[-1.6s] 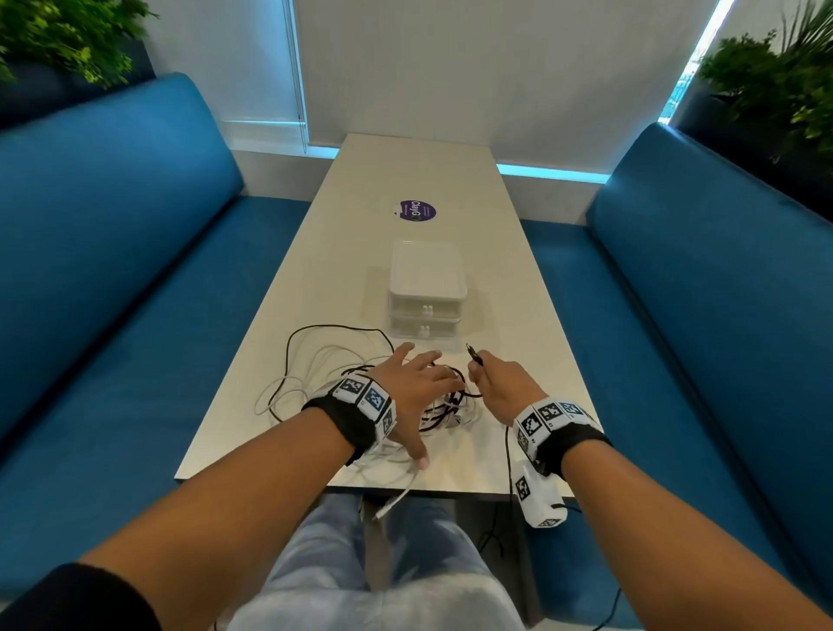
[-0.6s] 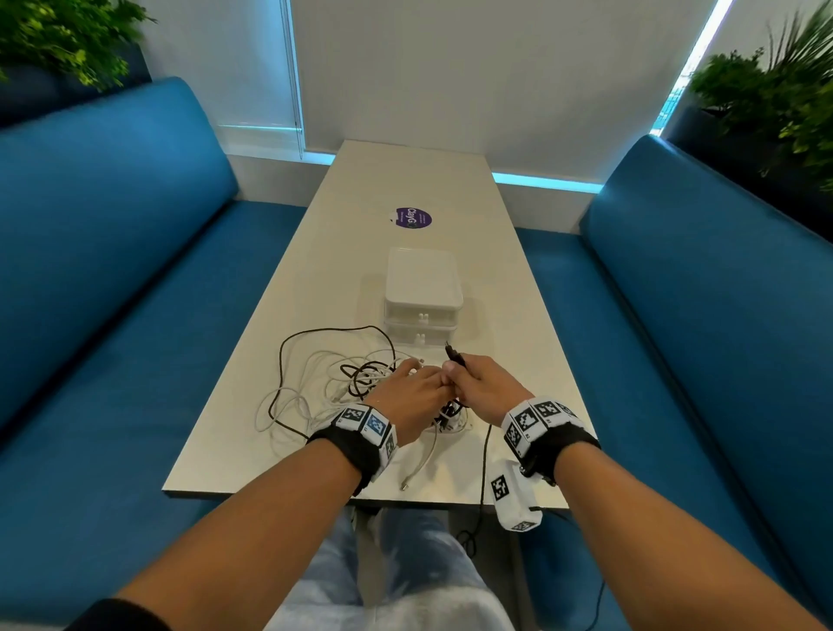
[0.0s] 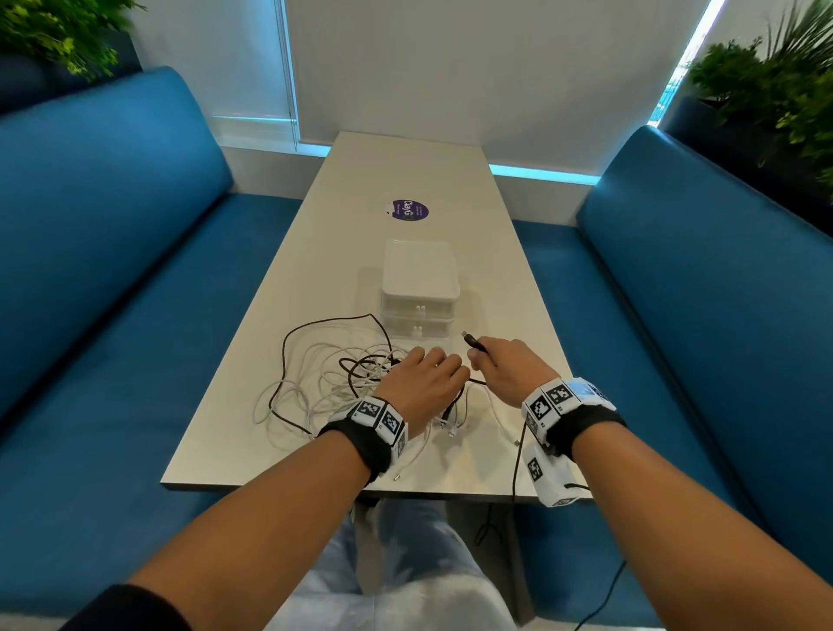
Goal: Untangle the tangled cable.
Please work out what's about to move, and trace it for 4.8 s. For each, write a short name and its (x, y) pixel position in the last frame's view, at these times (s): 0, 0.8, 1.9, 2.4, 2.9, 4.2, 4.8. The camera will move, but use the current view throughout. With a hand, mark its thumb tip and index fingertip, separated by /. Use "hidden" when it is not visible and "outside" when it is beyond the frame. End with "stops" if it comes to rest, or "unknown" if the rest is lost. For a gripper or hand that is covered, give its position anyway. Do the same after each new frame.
thick black USB cable: (456, 380) (475, 374) (469, 392) (467, 402) (453, 386) (452, 389) (448, 383)
tangle of white cables: (349, 388) (349, 388) (340, 386) (337, 391) (332, 385) stops
left hand: (423, 394)/(451, 373) (464, 390)/(469, 366) (437, 390)/(451, 365) (450, 380)/(425, 401) (434, 387)/(445, 374) (435, 391)/(429, 386) (407, 388)/(417, 384)
right hand: (473, 348)/(477, 367) (499, 342)/(509, 350) (507, 342)/(516, 356) (484, 362)/(487, 372) (461, 377)/(464, 381) (463, 371)/(468, 380) (481, 371)/(491, 377)

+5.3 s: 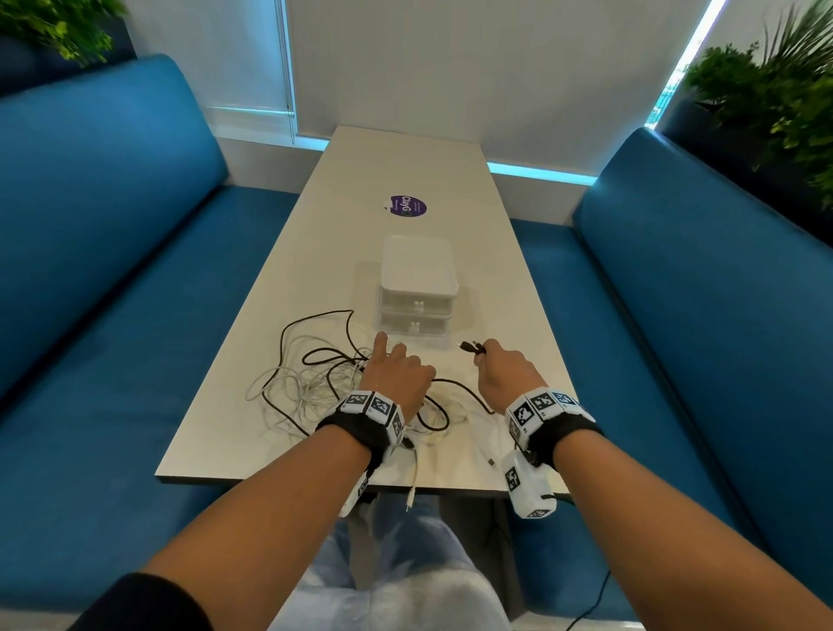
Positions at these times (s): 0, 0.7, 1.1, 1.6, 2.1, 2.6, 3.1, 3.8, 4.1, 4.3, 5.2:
thick black USB cable: (453, 385) (439, 384) (434, 381) (440, 380) (440, 377) (455, 371) (444, 368) (460, 378) (457, 361) (457, 368) (452, 366)
tangle of white cables: (325, 386) (320, 384) (320, 384) (319, 384) (318, 381) (313, 382) stops
left hand: (409, 381)/(418, 382) (410, 378)/(418, 376) (407, 382)/(410, 377) (421, 383)/(411, 383) (423, 375)/(420, 374) (411, 386)/(409, 392) (411, 389)/(416, 392) (408, 389)/(406, 393) (414, 388)/(411, 390) (415, 386)/(404, 388) (424, 394)/(415, 384)
right hand: (480, 355)/(486, 362) (450, 357)/(451, 363) (448, 370)/(452, 378) (471, 353)/(473, 352) (443, 379)/(440, 388) (490, 369)/(491, 374) (432, 380)/(418, 366) (468, 371)/(463, 373) (431, 388)/(432, 399) (463, 385)/(456, 395) (447, 377)/(450, 387)

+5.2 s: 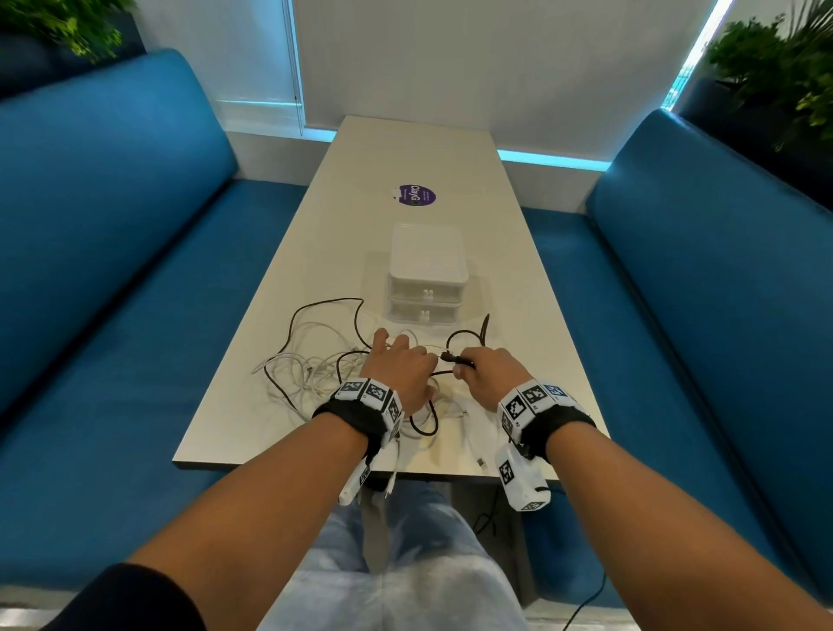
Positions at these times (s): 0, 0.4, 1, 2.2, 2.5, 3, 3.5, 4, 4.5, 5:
thick black USB cable: (462, 354) (479, 360) (478, 354) (485, 353) (483, 353) (495, 351) stops
left hand: (434, 382)/(425, 372) (413, 378)/(427, 358) (433, 373)/(441, 365) (427, 364)/(423, 365) (420, 372)/(430, 367) (423, 371)/(431, 367) (430, 373)/(426, 372) (430, 370)/(429, 368) (426, 370)/(422, 369) (422, 374)/(428, 371)
right hand: (457, 365)/(461, 375) (497, 360)/(499, 367) (493, 354)/(490, 361) (502, 351)/(504, 359) (493, 348)/(492, 337) (456, 371)/(457, 382) (491, 358)/(496, 367) (450, 367)/(455, 380) (470, 360)/(472, 357) (442, 371)/(446, 373)

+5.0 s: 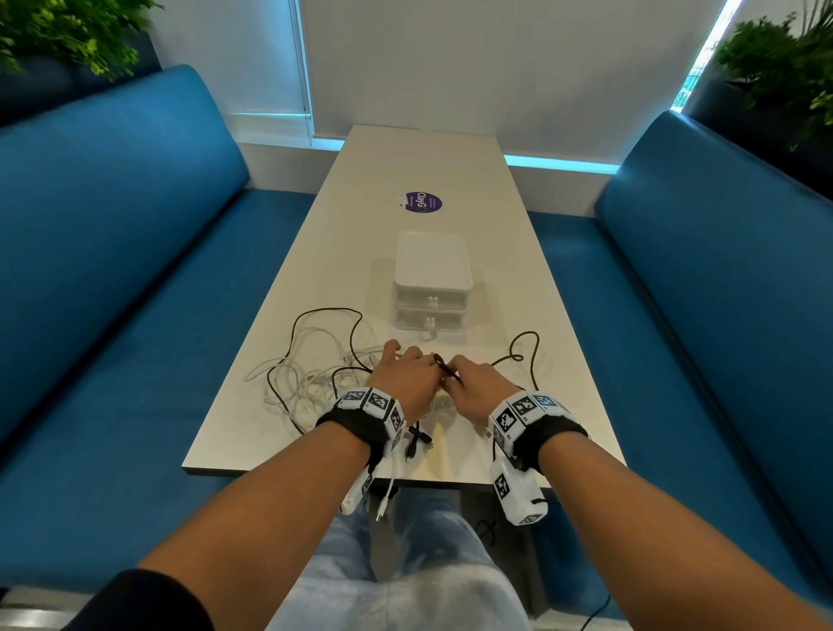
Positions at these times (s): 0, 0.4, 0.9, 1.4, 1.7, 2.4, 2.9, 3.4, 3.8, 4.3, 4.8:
thick black USB cable: (501, 360) (504, 365) (515, 362) (524, 364) (524, 365) (532, 358) (528, 358) (530, 358) (527, 359) (529, 358) (527, 369)
white charging cable: hidden hidden hidden (471, 403) (471, 403) (471, 403) (468, 371) (466, 358) (469, 381) (478, 394) (455, 397)
left hand: (427, 381)/(433, 377) (422, 380)/(416, 378) (427, 379)/(427, 376) (420, 390)/(417, 379) (424, 395)/(453, 378) (443, 365)/(452, 356) (450, 361)/(446, 363) (447, 350)/(444, 355) (467, 389)/(463, 386) (422, 390)/(439, 398) (442, 396)/(437, 403)
right hand: (446, 377)/(451, 379) (512, 374)/(505, 380) (447, 373)/(450, 383) (545, 379)/(542, 378) (479, 380)/(476, 380) (523, 357)/(525, 367) (487, 353)/(477, 358) (483, 347)/(478, 366) (473, 353)/(478, 368) (523, 366)/(523, 369) (452, 369)/(455, 386)

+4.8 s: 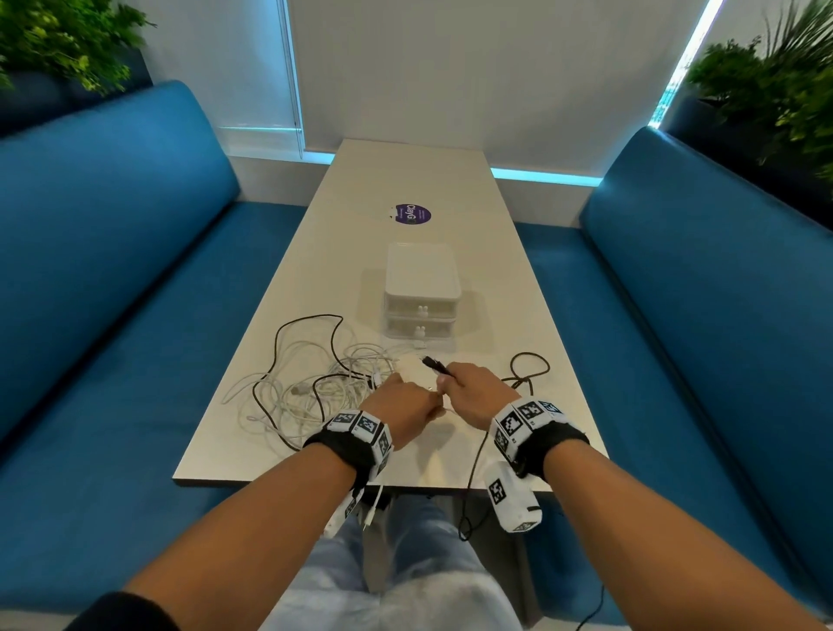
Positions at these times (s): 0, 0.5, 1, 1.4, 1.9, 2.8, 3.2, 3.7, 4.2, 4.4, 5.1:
thick black USB cable: (514, 375) (516, 377) (517, 378) (521, 378) (524, 371) stops
thin black cable: (280, 332) (280, 332) (266, 338) stops
white charging cable: (444, 401) (446, 399) (459, 393) (444, 394) (464, 383) (459, 385) (474, 401) (448, 391) (463, 371) (457, 389) (481, 363)
left hand: (432, 402)/(428, 410) (434, 395)/(437, 406) (407, 392)/(410, 398) (417, 392)/(426, 400) (424, 383)/(423, 393) (428, 385)/(426, 389) (423, 390)/(419, 395) (425, 392)/(414, 395) (419, 397)/(420, 402) (426, 388)/(434, 395) (443, 378)/(442, 383)
right hand: (442, 376)/(445, 393) (452, 387)/(452, 394) (507, 381)/(511, 389) (450, 381)/(449, 391) (499, 377)/(500, 383) (482, 376)/(486, 379) (510, 376)/(510, 382) (463, 385)/(465, 393) (486, 362)/(483, 343) (457, 373)/(445, 345) (455, 373)/(439, 367)

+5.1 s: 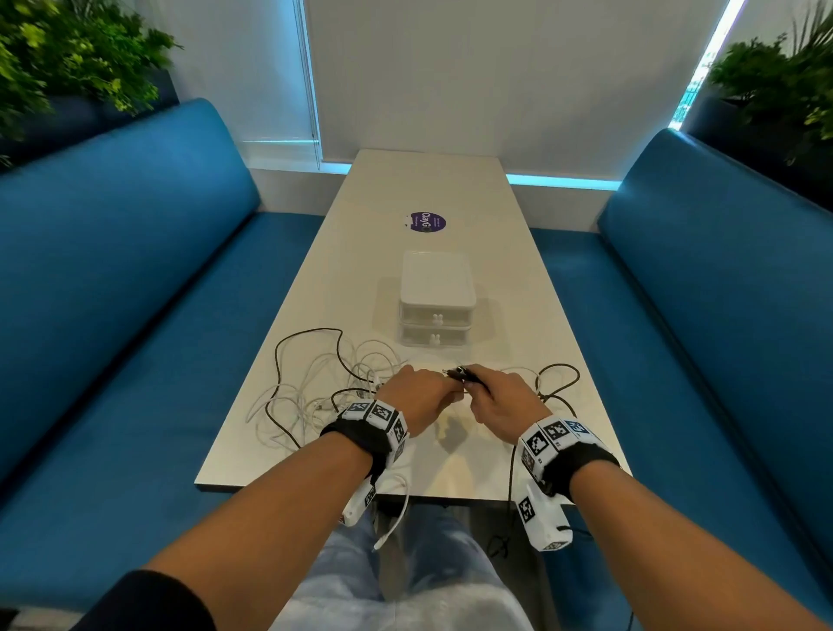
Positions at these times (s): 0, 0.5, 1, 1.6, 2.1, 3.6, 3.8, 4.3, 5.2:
thick black USB cable: (544, 386) (544, 390) (564, 398) (567, 406) (560, 410) (553, 411) (555, 409) (542, 419) (498, 421)
tangle of white cables: (325, 392) (324, 391) (321, 396) (329, 391) (324, 399) (338, 398) (339, 397) (341, 399) (346, 400)
thin black cable: (281, 346) (281, 346) (281, 346) (281, 346) (281, 346) (270, 363) (270, 364) (271, 369) (272, 380)
white charging cable: (495, 373) (499, 391) (564, 386) (512, 393) (505, 394) (520, 391) (521, 389) (509, 401) (508, 390)
left hand: (458, 388)/(456, 392) (445, 396)/(446, 393) (425, 379)/(435, 357) (401, 487)/(409, 461) (411, 397)/(424, 401) (435, 409)/(429, 426) (445, 414)/(432, 423) (439, 424)/(436, 423) (446, 426)/(432, 427)
right hand: (470, 383)/(453, 376) (479, 405)/(486, 410) (552, 403)/(550, 405) (494, 411)/(501, 415) (478, 389)/(468, 401) (492, 381)/(495, 389) (491, 379)/(490, 386) (454, 396)/(462, 412) (461, 378)/(463, 394)

